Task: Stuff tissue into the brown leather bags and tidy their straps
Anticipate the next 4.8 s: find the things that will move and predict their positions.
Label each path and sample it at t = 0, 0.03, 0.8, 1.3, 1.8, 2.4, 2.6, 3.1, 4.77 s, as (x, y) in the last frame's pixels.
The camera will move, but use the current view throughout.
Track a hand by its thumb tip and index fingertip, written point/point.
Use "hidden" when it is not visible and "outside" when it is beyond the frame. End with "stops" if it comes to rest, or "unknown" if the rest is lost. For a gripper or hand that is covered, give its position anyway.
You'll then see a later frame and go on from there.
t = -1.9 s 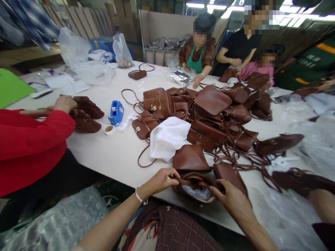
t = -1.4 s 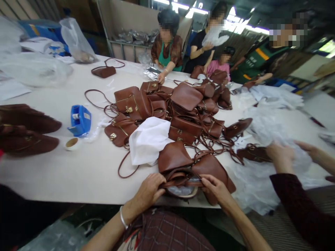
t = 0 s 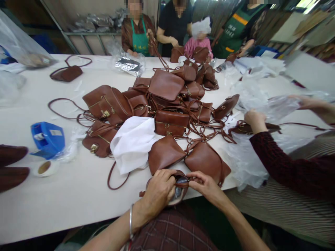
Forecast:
brown leather bag with strap: (174, 187) (174, 187) (167, 193) (173, 193) (165, 208) (169, 195) (168, 201) (167, 197) (175, 190)
left hand: (174, 185)/(178, 185) (175, 186)/(178, 185) (160, 197)/(162, 191) (178, 191)/(176, 191) (197, 181)/(201, 178) (165, 178)/(165, 179) (175, 165)/(177, 168) (184, 172)/(187, 159) (200, 211)/(203, 205)
right hand: (189, 182)/(187, 177) (188, 183)/(187, 177) (178, 198)/(176, 200) (191, 188)/(192, 184) (176, 188)/(173, 182) (222, 155)/(217, 152) (197, 176)/(191, 167) (212, 150)/(202, 149) unknown

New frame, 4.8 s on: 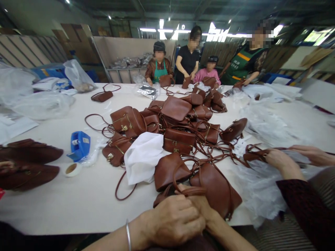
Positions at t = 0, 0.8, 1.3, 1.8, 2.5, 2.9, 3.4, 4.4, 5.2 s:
left hand: (197, 225)/(201, 223) (154, 209)/(153, 208) (153, 187)/(153, 198) (165, 186)/(172, 189) (177, 195)/(184, 200) (176, 198)/(186, 196) (176, 192)/(176, 202) (178, 169)/(184, 166) (179, 204)/(178, 200)

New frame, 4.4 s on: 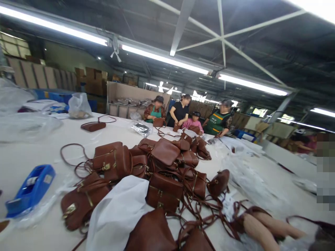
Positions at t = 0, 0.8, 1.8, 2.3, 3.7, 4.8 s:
left hand: (163, 239)/(171, 234) outside outside outside outside outside
right hand: outside/(182, 246) outside outside outside outside outside

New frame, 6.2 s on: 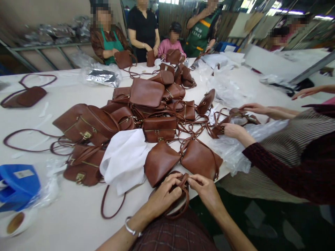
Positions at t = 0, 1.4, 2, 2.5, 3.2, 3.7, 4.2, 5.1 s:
left hand: (180, 187)/(185, 188) (177, 185)/(181, 182) (172, 196)/(178, 190) (175, 194)/(181, 191) (180, 192)/(182, 187) (173, 195)/(175, 191) (169, 216)/(173, 198) (175, 204)/(178, 189)
right hand: (188, 178)/(186, 179) (179, 188)/(183, 180) (187, 179)/(187, 175) (188, 177)/(190, 181) (186, 188)/(186, 192) (186, 183)/(187, 190) (187, 186)/(186, 188) (181, 181)/(182, 187)

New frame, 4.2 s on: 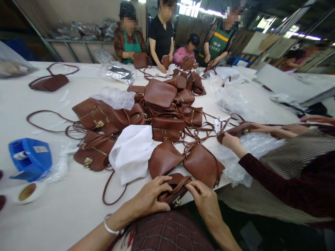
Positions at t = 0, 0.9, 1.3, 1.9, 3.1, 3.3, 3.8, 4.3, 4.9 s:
brown leather bag with strap: (174, 190) (178, 187) (174, 192) (171, 192) (170, 196) stops
left hand: (169, 210)/(175, 194) (177, 199)/(181, 186) (169, 189)/(173, 193) (155, 204)/(154, 204) (152, 211)/(155, 195) (151, 214)/(149, 205) (156, 207)/(155, 196) (155, 201)/(161, 185) (162, 224)/(158, 206)
right hand: (189, 185)/(187, 187) (184, 179)/(184, 185) (179, 187)/(179, 194) (180, 188)/(181, 194) (178, 191)/(178, 196) (175, 192)/(175, 197) stops

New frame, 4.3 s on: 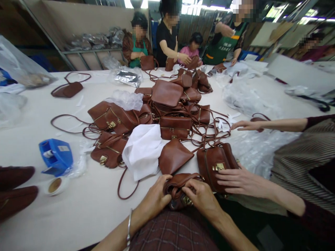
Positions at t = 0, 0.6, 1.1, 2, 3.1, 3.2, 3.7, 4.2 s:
left hand: (168, 196)/(172, 181) (175, 217)/(170, 201) (171, 198)/(177, 183) (168, 193)/(168, 192) (175, 194)/(172, 191) (175, 200)/(174, 192) (170, 191)/(171, 191) (176, 193)/(172, 191)
right hand: (184, 188)/(186, 194) (184, 187)/(185, 192) (183, 186)/(184, 192) (181, 183)/(182, 188) (178, 185)/(178, 190) (178, 185)/(179, 190) (180, 184)/(184, 189) (178, 186)/(178, 193)

